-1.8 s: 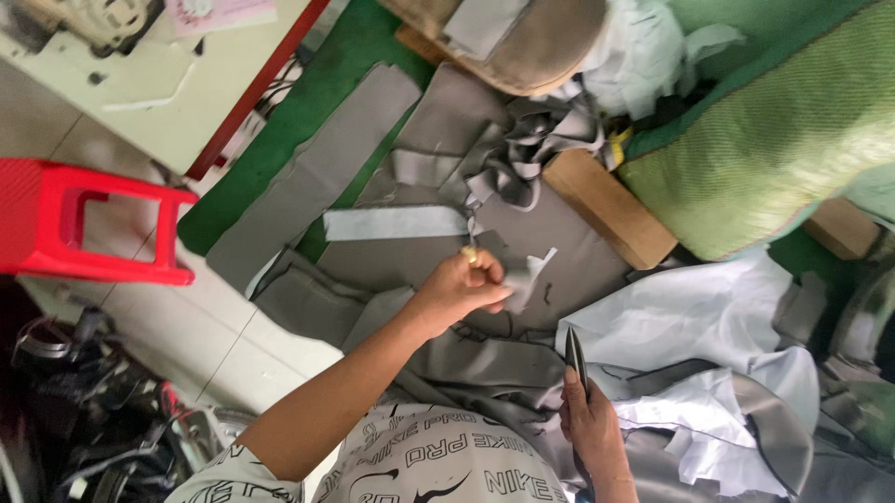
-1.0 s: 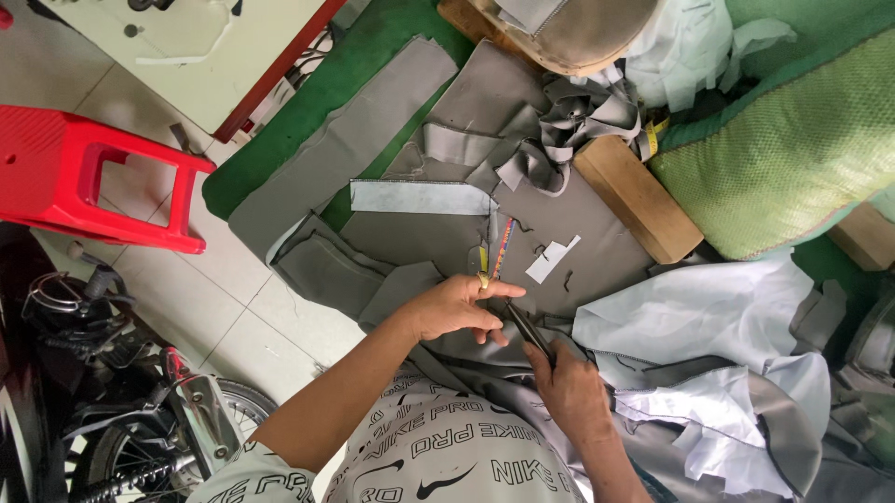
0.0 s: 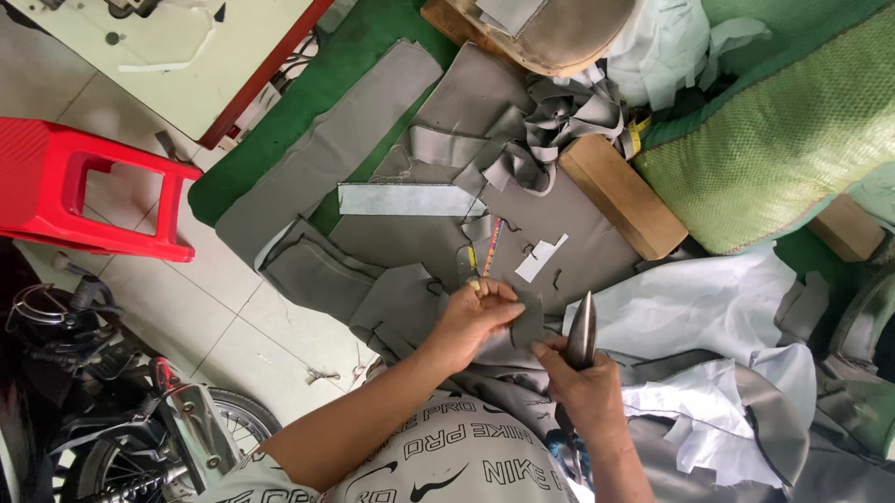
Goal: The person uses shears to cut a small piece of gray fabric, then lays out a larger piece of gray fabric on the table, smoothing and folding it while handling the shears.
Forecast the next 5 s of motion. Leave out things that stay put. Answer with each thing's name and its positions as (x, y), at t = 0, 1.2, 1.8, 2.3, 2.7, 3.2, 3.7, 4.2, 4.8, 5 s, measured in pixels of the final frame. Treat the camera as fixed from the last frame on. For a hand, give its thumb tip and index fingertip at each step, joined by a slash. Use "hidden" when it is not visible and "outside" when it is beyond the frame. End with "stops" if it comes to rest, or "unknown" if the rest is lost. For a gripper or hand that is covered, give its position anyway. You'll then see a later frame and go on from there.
large shears with blue handles: (575, 388) (570, 375) (580, 340) (617, 301) (621, 359) (603, 365) (554, 350) (563, 354) (537, 345) (543, 346)
small gray fabric piece: (527, 320) (516, 336) (516, 302) (583, 247) (578, 240) stops
small gray fabric piece: hidden hidden hidden hidden hidden (491, 282) (514, 329) (482, 306) (465, 311) (467, 294)
left hand: (520, 315)/(510, 305) (507, 344)/(535, 300) (497, 319)/(525, 278) (450, 255)/(451, 243) (489, 331)/(473, 299) (501, 274)/(504, 282) (520, 351)/(525, 335) (495, 311)/(488, 298) (467, 321)/(484, 305) (473, 312)/(478, 276)
right hand: (539, 355)/(537, 361) (553, 355)/(554, 382) (533, 315)/(529, 313) (601, 257)/(603, 264) (604, 318)/(602, 320) (574, 332)/(571, 336) (523, 321)/(526, 341) (550, 315)/(544, 348) (510, 336)/(534, 357) (523, 335)/(536, 358)

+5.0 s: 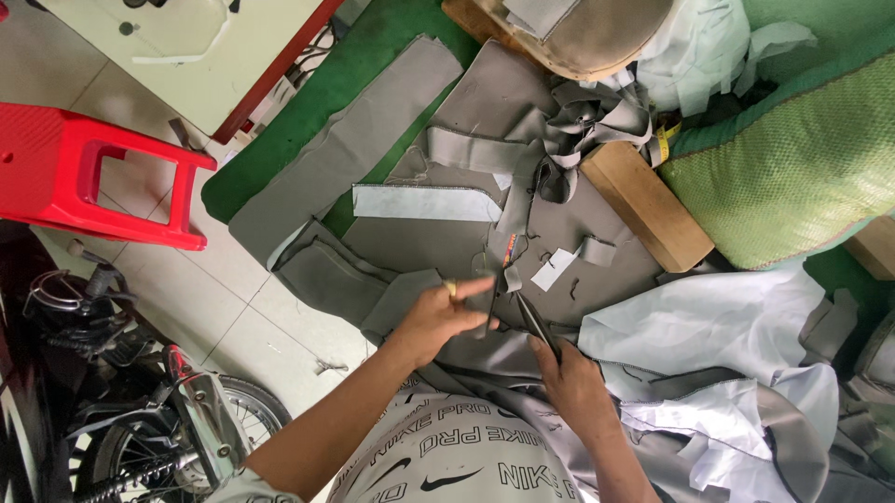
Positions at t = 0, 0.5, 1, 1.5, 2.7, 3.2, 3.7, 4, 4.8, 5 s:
large shears with blue handles: (558, 361) (555, 377) (553, 378) (551, 412) (681, 330) (649, 308) (635, 326) (633, 355) (647, 341) (635, 360)
small gray fabric piece: (597, 251) (597, 251) (597, 251) (597, 251) hidden (585, 254) (557, 245) (599, 308) (601, 252) (601, 252)
small gray fabric piece: (481, 305) (490, 291) (493, 293) (489, 275) (661, 285) (624, 252) (591, 250) stops
left hand: (487, 325)/(493, 287) (502, 306)/(504, 271) (502, 317)/(510, 282) (499, 296)/(500, 272) (595, 269)/(590, 244) (577, 253)/(569, 247) (553, 248)/(554, 247) (595, 301)/(597, 302) (528, 209)/(525, 207) (494, 265)/(483, 270)
right hand: (537, 349)/(549, 372) (527, 374)/(554, 389) (523, 375)/(546, 388) (513, 403)/(526, 423) (666, 290)/(663, 294) (641, 259)/(643, 265) (637, 275)/(634, 274) (615, 313)/(606, 310) (638, 290)/(633, 298) (643, 317)/(614, 342)

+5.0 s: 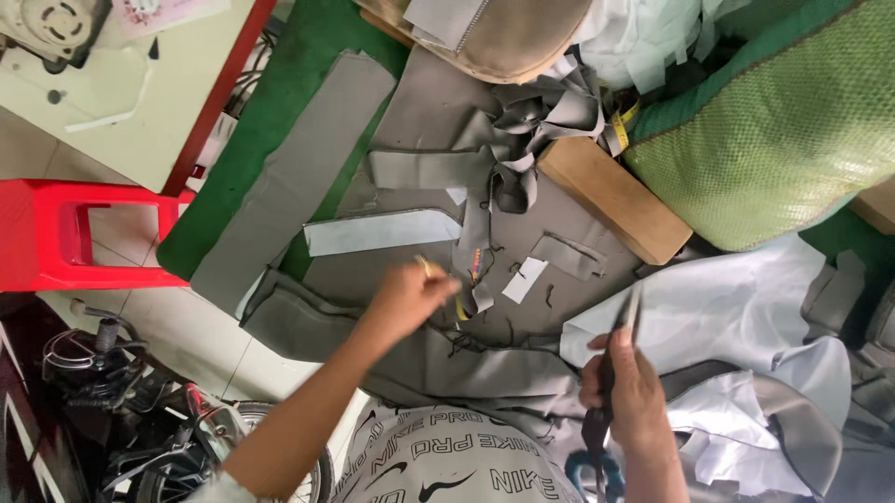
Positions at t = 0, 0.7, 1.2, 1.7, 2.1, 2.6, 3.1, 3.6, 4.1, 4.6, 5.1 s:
large shears with blue handles: (608, 384) (542, 373) (521, 364) (523, 372) (524, 375) (542, 393) (609, 356) (627, 347) (588, 383) (563, 401) (557, 387)
small gray fabric piece: (480, 295) (454, 331) (440, 345) (438, 341) (444, 345) (477, 354) (547, 295) (556, 264) stops
short gray fabric strip: hidden (472, 230) (472, 230) (472, 230) (472, 230) (472, 230) (472, 230) (472, 230) (475, 246) (475, 295) (471, 310)
left hand: (458, 289)/(449, 295) (458, 338)/(455, 324) (444, 350)/(445, 337) (445, 333)/(438, 342) (449, 338)/(447, 343) (465, 354)/(476, 352) (522, 300)/(517, 287) (470, 246)/(469, 242) (476, 286)/(466, 282) (473, 341)/(468, 352) (485, 325)/(487, 318)
right hand: (611, 338)/(587, 363) (511, 361)/(529, 385) (488, 356)/(516, 368) (493, 372)/(525, 381) (491, 374)/(526, 378) (498, 374)/(505, 371) (581, 317)/(583, 327) (607, 292)/(612, 305) (554, 349)/(555, 357) (562, 359)/(548, 393) (527, 377)/(545, 399)

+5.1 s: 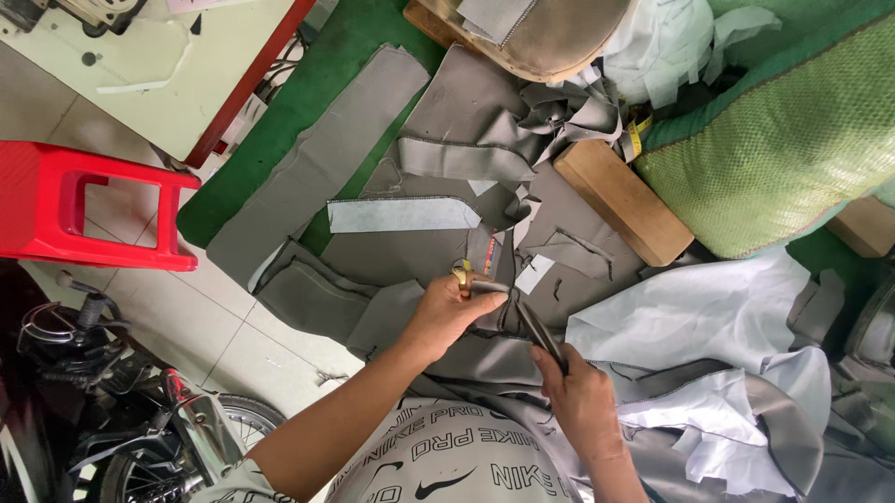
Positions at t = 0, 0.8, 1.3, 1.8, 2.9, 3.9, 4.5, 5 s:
large shears with blue handles: (565, 372) (587, 393) (657, 390) (565, 384) (553, 378) (548, 380) (574, 397) (581, 401)
short gray fabric strip: (489, 291) (539, 337) (608, 324) (548, 292) (539, 292) (539, 295) (543, 303) (543, 303)
long gray fabric strip: (515, 231) (515, 225) (513, 257) (510, 259) (501, 287) (495, 286) (519, 343) (476, 313)
left hand: (503, 303)/(504, 298) (533, 333)/(540, 331) (520, 350)/(507, 352) (498, 345)/(500, 308) (492, 356)/(514, 289) (500, 333)/(514, 308) (534, 342)/(554, 328) (485, 270)/(489, 267)
right hand: (536, 360)/(552, 384) (551, 356)/(552, 353) (637, 342)/(645, 355) (543, 372)/(552, 381) (534, 371)/(550, 387) (526, 377)/(550, 387) (538, 371)/(539, 372) (546, 373)/(547, 373)

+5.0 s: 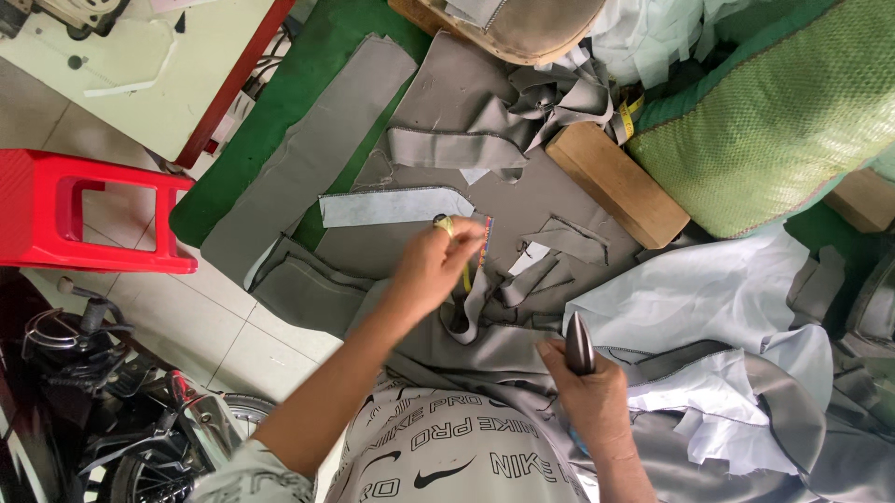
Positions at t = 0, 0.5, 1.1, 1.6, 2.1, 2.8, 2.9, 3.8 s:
large shears with blue handles: (579, 384) (581, 390) (590, 389) (616, 379) (565, 363) (581, 376) (582, 377) (578, 395)
long gray fabric strip: (471, 300) (538, 344) (515, 349) (500, 309) (490, 306) (519, 325) (519, 335) (499, 300)
left hand: (478, 256)/(482, 253) (517, 367)/(523, 351) (489, 381)/(502, 351) (508, 339)/(497, 333) (512, 311)/(498, 321) (530, 328)/(526, 343) (537, 329)/(531, 352) (473, 261)/(459, 256)
right hand: (543, 358)/(545, 358) (534, 373)/(546, 334) (539, 371)/(547, 389) (577, 343)/(577, 341) (541, 356)/(561, 377) (552, 339)/(556, 361) (544, 338)/(545, 345) (541, 376)/(543, 380)

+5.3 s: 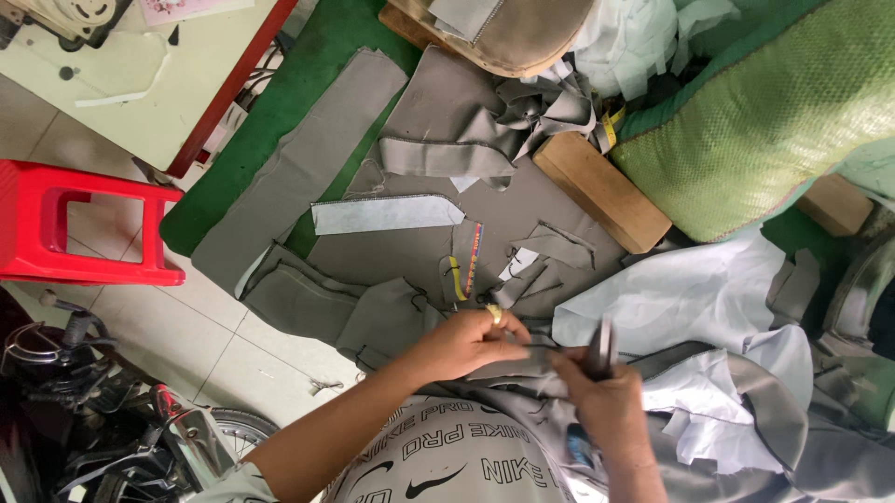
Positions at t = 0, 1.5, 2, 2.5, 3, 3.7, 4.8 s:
large shears with blue handles: (593, 391) (632, 347) (635, 364) stops
long gray fabric strip: (531, 355) (517, 346) (504, 346) (512, 353) (477, 344) (511, 335) (480, 348)
left hand: (524, 356)/(524, 354) (520, 303)/(508, 297) (474, 347)/(476, 327) (481, 371)/(478, 352) (421, 336)/(414, 332) (528, 316)/(544, 288) (437, 347)/(423, 351)
right hand: (554, 366)/(556, 369) (597, 323)/(634, 310) (539, 356)/(545, 334) (547, 375)/(553, 366) (538, 320)/(544, 315) (516, 349)/(506, 339) (533, 352)/(538, 347)

